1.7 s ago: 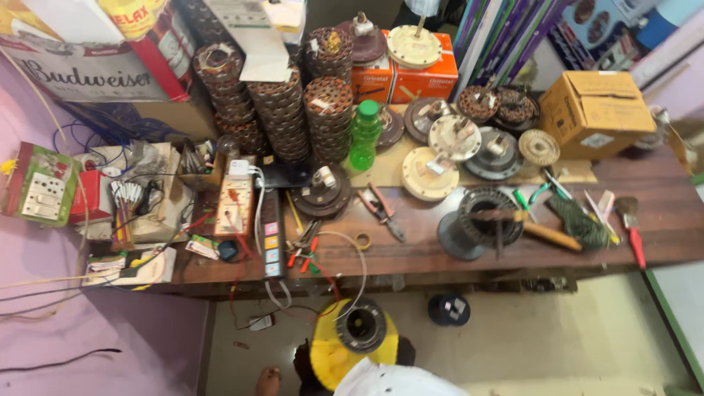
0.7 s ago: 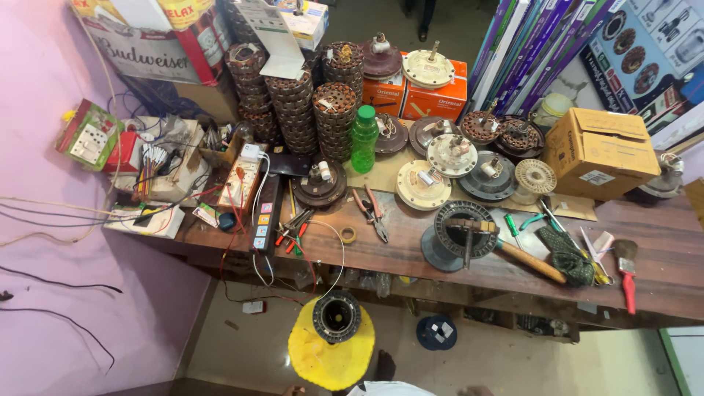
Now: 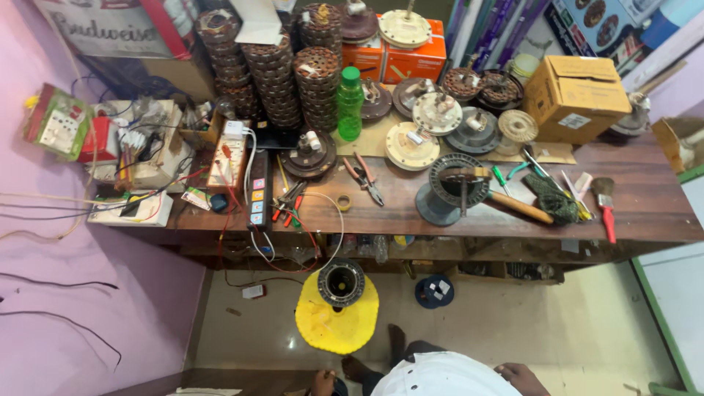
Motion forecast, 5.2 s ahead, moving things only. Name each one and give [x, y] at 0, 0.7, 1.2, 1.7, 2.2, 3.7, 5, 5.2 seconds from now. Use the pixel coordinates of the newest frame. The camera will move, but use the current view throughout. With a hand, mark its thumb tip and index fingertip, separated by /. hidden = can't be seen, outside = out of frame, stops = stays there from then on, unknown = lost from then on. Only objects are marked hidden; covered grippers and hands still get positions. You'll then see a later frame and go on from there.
left hand: [340, 350]/[339, 353] [411, 309]/[413, 295] [341, 76]/[331, 75] unknown
right hand: [485, 357]/[482, 362] [559, 303]/[548, 308] [558, 284]/[552, 289] [520, 236]/[508, 235] [474, 207]/[468, 205] [477, 170]/[477, 169] [490, 173]/[490, 173] [474, 163]/[476, 162]

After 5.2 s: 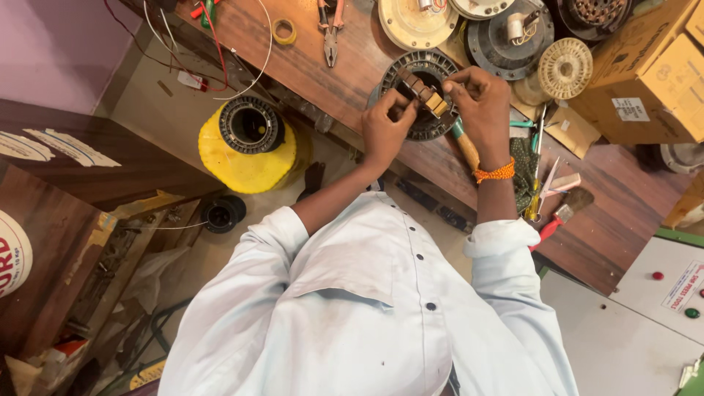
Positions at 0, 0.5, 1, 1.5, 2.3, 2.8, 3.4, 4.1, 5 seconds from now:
black slotted fan stator with winding clamp: [424, 95] [423, 95] [427, 93] [428, 94] [427, 92] [433, 79] [431, 72] stops
left hand: [413, 106]/[403, 111] [413, 108]/[404, 107] [423, 107]/[419, 89] [415, 107]/[441, 94] [421, 107]/[449, 84] [437, 82]/[464, 67] [431, 89]/[418, 97] [443, 81]/[466, 46] [426, 119]/[449, 66]
right hand: [445, 83]/[449, 83] [454, 77]/[457, 76] [452, 74]/[453, 72] [457, 105]/[458, 102] [427, 134]/[427, 131] [406, 142]/[405, 136] [463, 89]/[464, 84] [464, 62]/[465, 59] [424, 124]/[428, 122]

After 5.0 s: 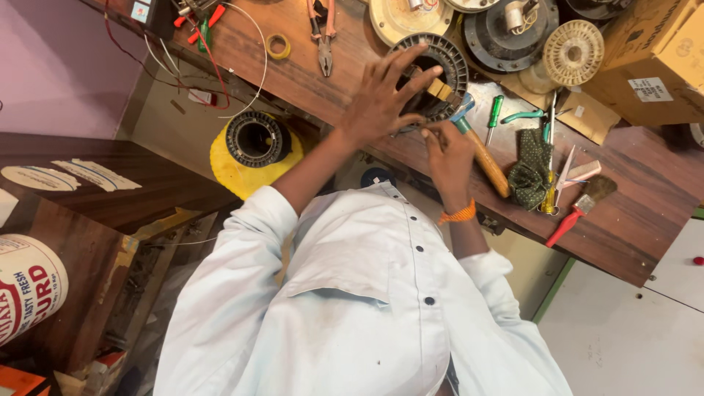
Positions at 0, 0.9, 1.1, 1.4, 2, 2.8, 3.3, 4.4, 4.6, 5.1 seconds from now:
left hand: [424, 126]/[440, 74] [426, 92]/[436, 64] [427, 97]/[444, 74] [424, 105]/[440, 81] [437, 132]/[445, 77] [431, 97]/[439, 70] [432, 104]/[446, 82] [435, 101]/[436, 73] stops
right hand: [423, 131]/[427, 129] [449, 58]/[450, 56] [453, 71]/[455, 69] [464, 104]/[463, 102] [435, 143]/[435, 138] [455, 56]/[460, 56] [465, 98]/[470, 99] [460, 97]/[467, 99] [447, 73]/[457, 72] [468, 62]/[471, 66]

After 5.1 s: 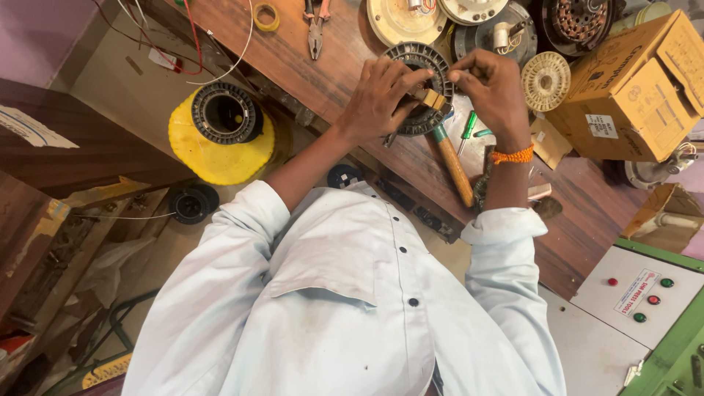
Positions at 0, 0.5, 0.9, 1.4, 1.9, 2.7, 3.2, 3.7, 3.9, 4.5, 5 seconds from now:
left hand: [419, 103]/[429, 71] [420, 107]/[427, 78] [415, 109]/[429, 87] [409, 116]/[425, 93] [404, 122]/[442, 74] [419, 95]/[424, 77] [413, 101]/[426, 79] [409, 111]/[423, 89] [405, 114]/[419, 91] [420, 133]/[430, 82] [405, 106]/[414, 79]
right hand: [451, 71]/[453, 75] [459, 61]/[463, 65] [440, 74]/[441, 71] [434, 120]/[437, 121] [402, 146]/[405, 143] [434, 73]/[440, 75] [437, 70]/[439, 73] [446, 85]/[449, 84] [443, 114]/[442, 115] [410, 142]/[412, 139] [436, 106]/[439, 106]

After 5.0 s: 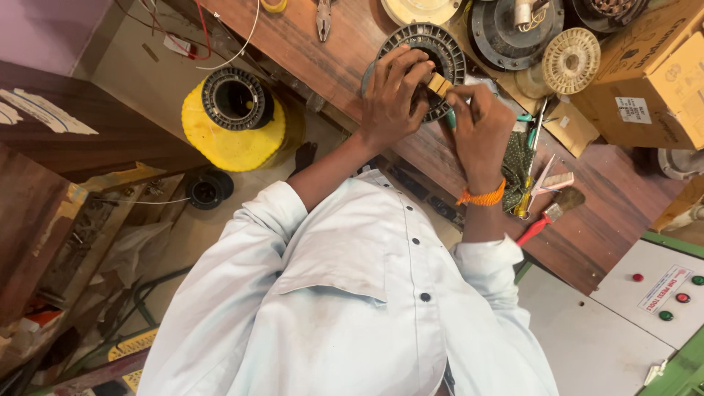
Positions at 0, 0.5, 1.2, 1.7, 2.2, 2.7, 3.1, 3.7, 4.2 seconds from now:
left hand: [418, 93]/[427, 64] [420, 85]/[439, 62] [424, 91]/[447, 65] [439, 118]/[448, 57] [425, 78]/[429, 48] [425, 71]/[444, 44] [420, 79]/[443, 63] [420, 108]/[450, 60] [428, 78]/[438, 55]
right hand: [451, 93]/[454, 93] [443, 55]/[446, 54] [432, 112]/[436, 110] [425, 129]/[427, 126] [455, 74]/[461, 77] [450, 45]/[451, 46] [465, 96]/[466, 94] [424, 123]/[424, 119] [457, 80]/[463, 81]

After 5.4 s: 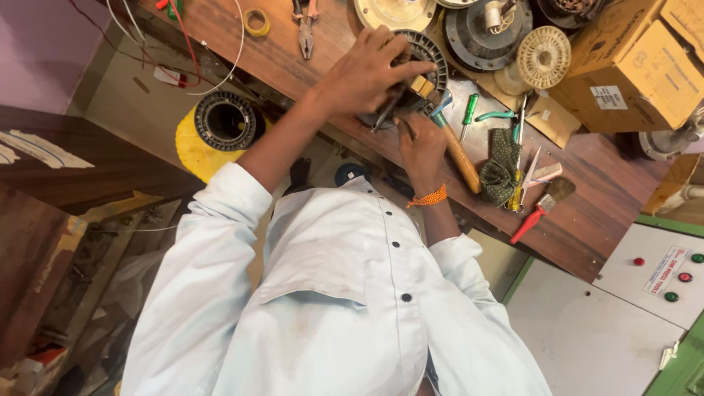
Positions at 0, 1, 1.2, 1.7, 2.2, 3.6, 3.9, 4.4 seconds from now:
left hand: [400, 90]/[429, 64] [412, 85]/[422, 60] [408, 91]/[422, 71] [408, 98]/[423, 74] [425, 113]/[421, 77] [408, 100]/[431, 72] [411, 106]/[427, 81] [403, 109]/[433, 83]
right hand: [400, 119]/[401, 115] [432, 53]/[430, 54] [433, 72]/[435, 70] [417, 115]/[419, 114] [420, 142]/[423, 139] [439, 66]/[440, 68] [445, 99]/[444, 95] [412, 120]/[410, 117]

